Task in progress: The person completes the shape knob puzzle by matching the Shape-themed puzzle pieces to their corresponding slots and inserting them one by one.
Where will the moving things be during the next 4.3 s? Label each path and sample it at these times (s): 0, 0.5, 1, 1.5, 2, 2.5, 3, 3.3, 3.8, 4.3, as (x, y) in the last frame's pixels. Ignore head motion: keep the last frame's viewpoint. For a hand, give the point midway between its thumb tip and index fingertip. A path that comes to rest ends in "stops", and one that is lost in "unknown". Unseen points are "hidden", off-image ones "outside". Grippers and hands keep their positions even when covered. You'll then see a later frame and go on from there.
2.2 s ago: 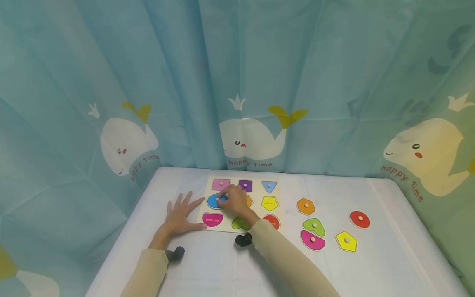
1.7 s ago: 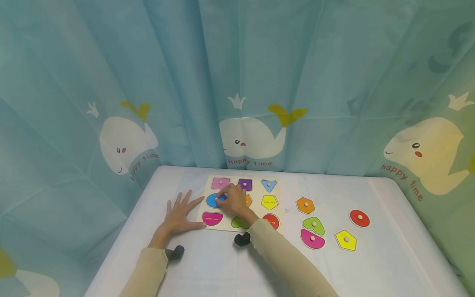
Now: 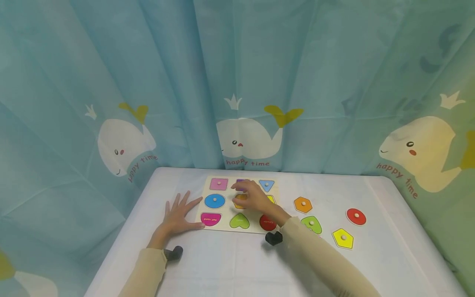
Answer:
orange hexagon puzzle piece: (303, 205) (303, 205) (303, 205) (303, 205) (303, 205) (303, 204) (303, 204) (303, 204) (298, 197) (286, 190)
right hand: (232, 195) (256, 192) (280, 195) (296, 199) (301, 204) (303, 204) (303, 204) (303, 204) (299, 197) (287, 190)

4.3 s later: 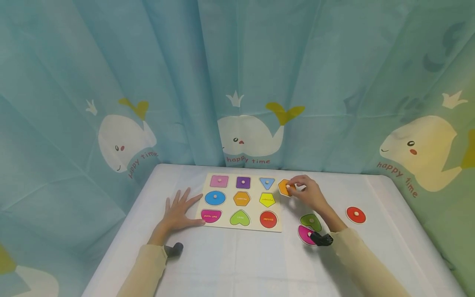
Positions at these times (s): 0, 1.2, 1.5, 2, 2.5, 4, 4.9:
orange hexagon puzzle piece: (286, 188) (256, 188) (251, 190) (243, 196) stops
right hand: (287, 188) (257, 188) (250, 191) (243, 196) (241, 198) (241, 199) (255, 192)

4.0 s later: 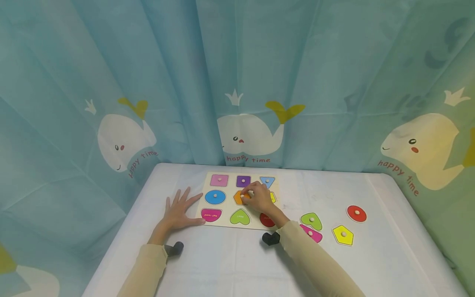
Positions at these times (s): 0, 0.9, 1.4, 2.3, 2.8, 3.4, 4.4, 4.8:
right hand: (241, 198) (255, 191) (277, 192) (319, 204) (336, 220) (341, 230) (342, 235) (342, 235)

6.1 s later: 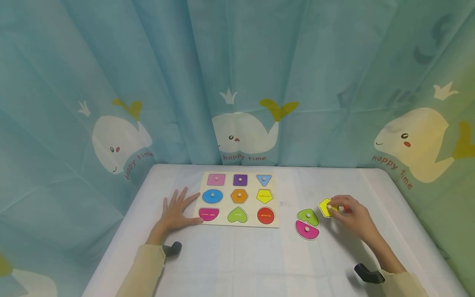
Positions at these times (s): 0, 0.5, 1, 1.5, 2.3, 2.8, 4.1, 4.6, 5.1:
yellow pentagon puzzle piece: (328, 208) (314, 197) (299, 192) (279, 189) (265, 195) stops
right hand: (330, 210) (314, 198) (299, 191) (279, 189) (266, 195) (265, 197) (265, 196) (264, 197) (269, 194)

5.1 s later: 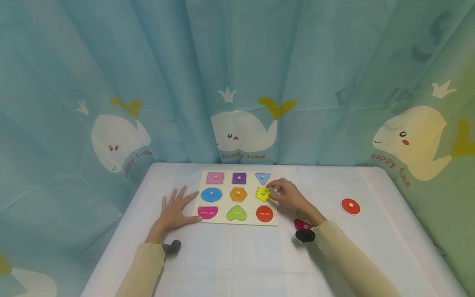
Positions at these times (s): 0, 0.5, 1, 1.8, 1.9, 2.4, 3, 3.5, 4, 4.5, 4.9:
magenta semicircle puzzle piece: (304, 226) (304, 226) (304, 226) (304, 226) (304, 226) (305, 227) (305, 228) (304, 215) (294, 201) (276, 194) (256, 192)
right hand: (268, 193) (283, 194) (300, 209) (307, 227) (306, 227) (306, 230) (306, 229) (307, 215) (295, 201) (277, 194) (256, 191)

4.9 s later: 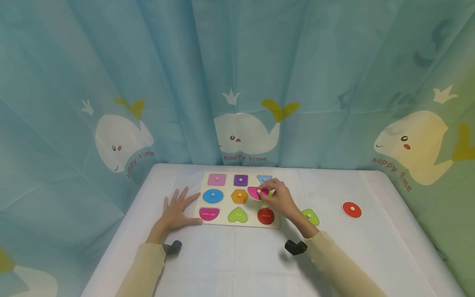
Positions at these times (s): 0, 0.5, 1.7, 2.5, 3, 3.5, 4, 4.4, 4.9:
magenta semicircle puzzle piece: (258, 193) (236, 197) (210, 214) stops
right hand: (257, 193) (236, 196) (208, 212) (208, 213) (207, 213) (210, 210) (231, 200) (259, 196) (292, 198)

